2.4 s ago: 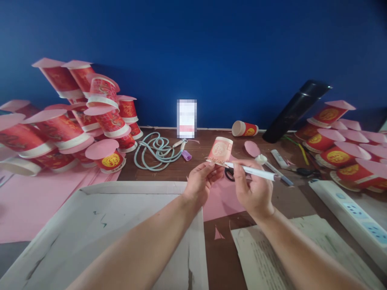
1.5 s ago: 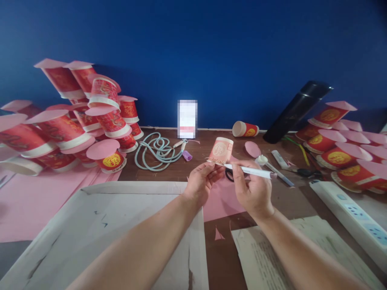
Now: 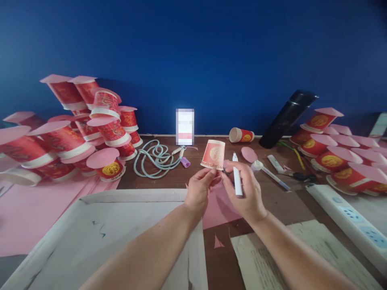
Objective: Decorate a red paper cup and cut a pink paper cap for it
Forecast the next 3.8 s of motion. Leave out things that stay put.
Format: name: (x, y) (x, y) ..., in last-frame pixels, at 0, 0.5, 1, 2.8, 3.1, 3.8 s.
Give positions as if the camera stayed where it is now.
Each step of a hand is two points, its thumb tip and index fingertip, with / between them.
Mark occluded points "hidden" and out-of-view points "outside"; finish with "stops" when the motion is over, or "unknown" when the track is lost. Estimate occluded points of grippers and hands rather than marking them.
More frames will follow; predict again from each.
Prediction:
red paper cup with gold emblem: (213, 155) (218, 159) (213, 157) (216, 168) (215, 166) (213, 163)
white marker pen: (237, 176) (231, 179) (229, 180) (215, 210) (233, 195) (240, 186)
left hand: (217, 168)/(218, 171) (220, 172)/(221, 175) (203, 161)/(210, 160) unknown
right hand: (224, 175)/(227, 164) (224, 179)/(221, 168) (223, 179)/(218, 172) (213, 206)/(199, 192) (221, 186)/(217, 170) (227, 180)/(223, 171)

